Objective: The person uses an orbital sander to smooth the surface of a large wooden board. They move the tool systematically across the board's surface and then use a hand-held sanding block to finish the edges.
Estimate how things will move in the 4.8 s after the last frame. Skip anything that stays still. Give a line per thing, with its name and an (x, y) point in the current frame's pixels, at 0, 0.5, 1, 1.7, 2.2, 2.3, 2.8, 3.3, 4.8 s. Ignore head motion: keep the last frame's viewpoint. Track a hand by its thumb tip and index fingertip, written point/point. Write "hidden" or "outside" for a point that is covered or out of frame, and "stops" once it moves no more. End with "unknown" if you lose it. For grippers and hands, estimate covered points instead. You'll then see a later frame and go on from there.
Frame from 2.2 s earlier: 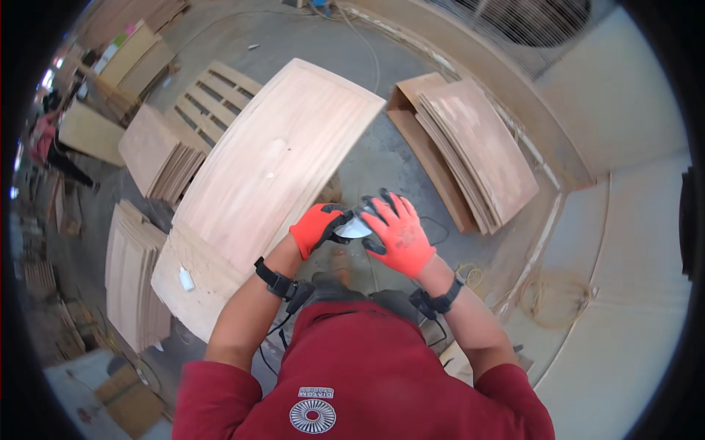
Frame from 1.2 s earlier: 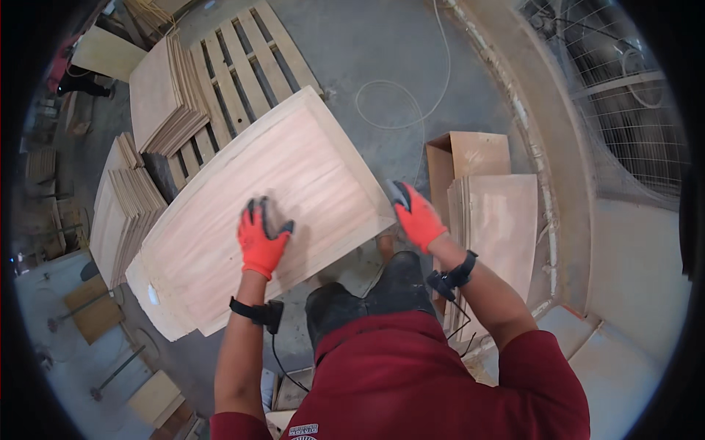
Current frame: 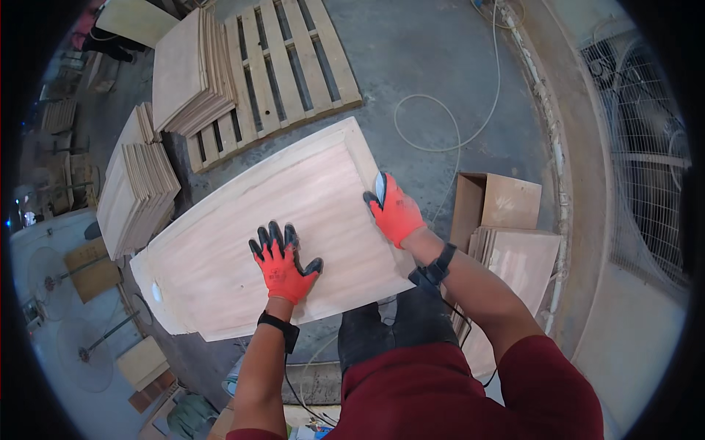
large pale wooden board: (289, 233) (289, 233) (289, 233) (289, 233) (289, 233) (289, 233) (289, 233) (289, 233) (308, 234)
light blue folded sanding pad: (381, 188) (432, 186) (416, 159) (406, 129) (421, 192) (428, 228) (450, 260) (458, 265) (292, 324)
left hand: (318, 263)/(291, 238) (354, 267)/(337, 227) (348, 271)/(331, 231) (348, 269)/(332, 240) (330, 272)/(314, 241) (324, 270)/(310, 239) (335, 259)/(321, 228) (348, 254)/(335, 216) (259, 280)/(255, 256)
right hand: (372, 201)/(388, 176) (419, 186)/(431, 168) (403, 162)/(415, 145) (397, 132)/(400, 123) (412, 202)/(421, 184) (420, 240)/(430, 217) (446, 266)/(459, 255) (448, 268)/(466, 265) (278, 320)/(306, 326)

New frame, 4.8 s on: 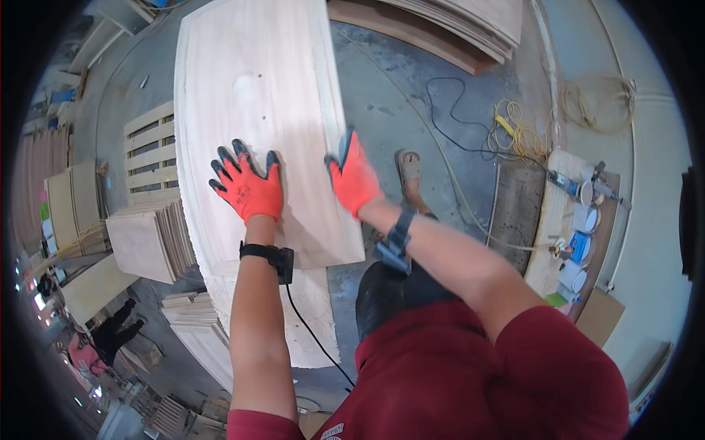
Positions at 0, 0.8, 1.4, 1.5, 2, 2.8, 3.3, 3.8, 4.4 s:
large pale wooden board: (262, 108) (267, 99) (273, 111) (272, 108) (270, 98) (259, 126) (257, 141) (256, 143) hidden
light blue folded sanding pad: (345, 146) (357, 149) outside outside (366, 148) (397, 50) (364, 25) (372, 25) (403, 182)
left hand: (271, 162)/(239, 151) (289, 197)/(262, 174) (306, 194)/(279, 184) (305, 193)/(277, 177) (300, 188)/(271, 170) (345, 183)/(316, 160) (316, 166)/(288, 150) (314, 170)/(284, 153) unknown
right hand: (331, 160)/(357, 131) (346, 168)/(369, 136) outside outside (353, 159)/(374, 130) (395, 59)/(394, 42) (363, 30)/(369, 18) (362, 34)/(379, 21) (388, 198)/(410, 168)

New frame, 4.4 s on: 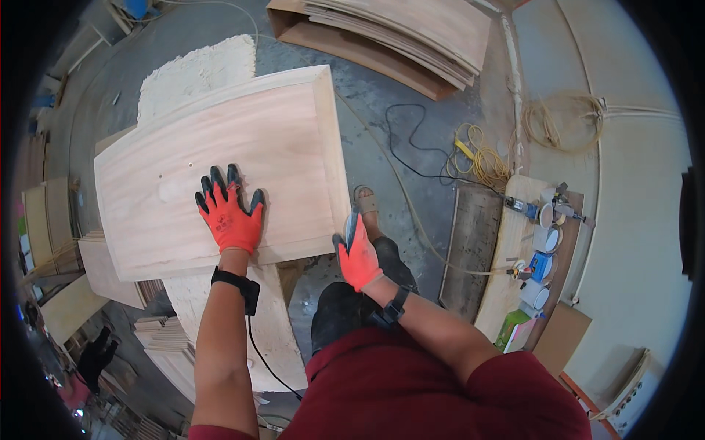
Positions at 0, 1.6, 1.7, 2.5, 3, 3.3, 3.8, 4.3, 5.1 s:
large pale wooden board: hidden (193, 203) (193, 194) (198, 185) (206, 174) (219, 170) (219, 172) (224, 167) (219, 191)
light blue folded sanding pad: (351, 227) (334, 74) (331, 58) (308, 36) (297, 25) (295, 111) (298, 148) (291, 40) (305, 225)
right hand: (337, 243)/(359, 213) (348, 84)/(353, 70) (339, 65)/(343, 52) (310, 35)/(312, 21) (283, 36)/(301, 21) (282, 131)/(302, 104) (295, 166)/(310, 138) (278, 46)/(295, 33) (294, 240)/(312, 209)

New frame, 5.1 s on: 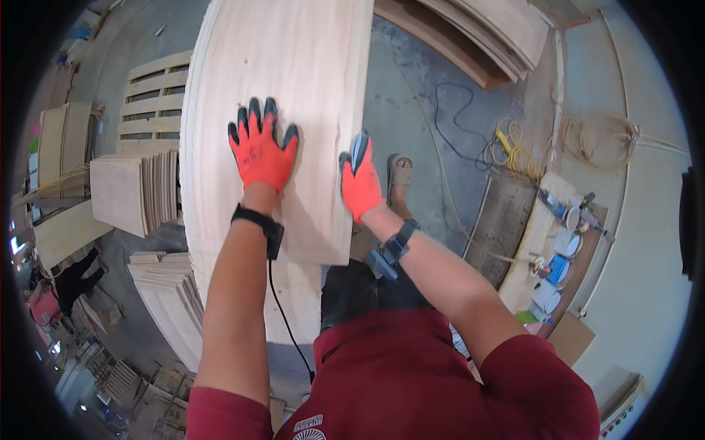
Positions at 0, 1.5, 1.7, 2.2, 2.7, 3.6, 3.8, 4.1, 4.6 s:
large pale wooden board: (278, 93) (278, 95) (275, 96) (275, 101) (277, 93) (306, 81) (294, 92) (284, 91) (279, 84)
light blue folded sanding pad: (358, 151) (395, 195) (397, 182) (393, 187) (398, 190) (390, 60) (384, 15) hidden hidden
left hand: (289, 135)/(267, 112) (312, 198)/(292, 171) (312, 200)/(291, 172) (314, 198)/(292, 169) (316, 202)/(295, 173) (316, 225)/(303, 201) (322, 231)/(311, 201) (324, 219)/(313, 184) (321, 213)/(306, 173)
right hand: (344, 163)/(369, 137) (389, 208)/(406, 185) (390, 195)/(405, 178) (385, 192)/(400, 176) (392, 199)/(400, 186) (375, 64)/(398, 55) (376, 19)/(382, 24) outside (387, 49)/(394, 45)

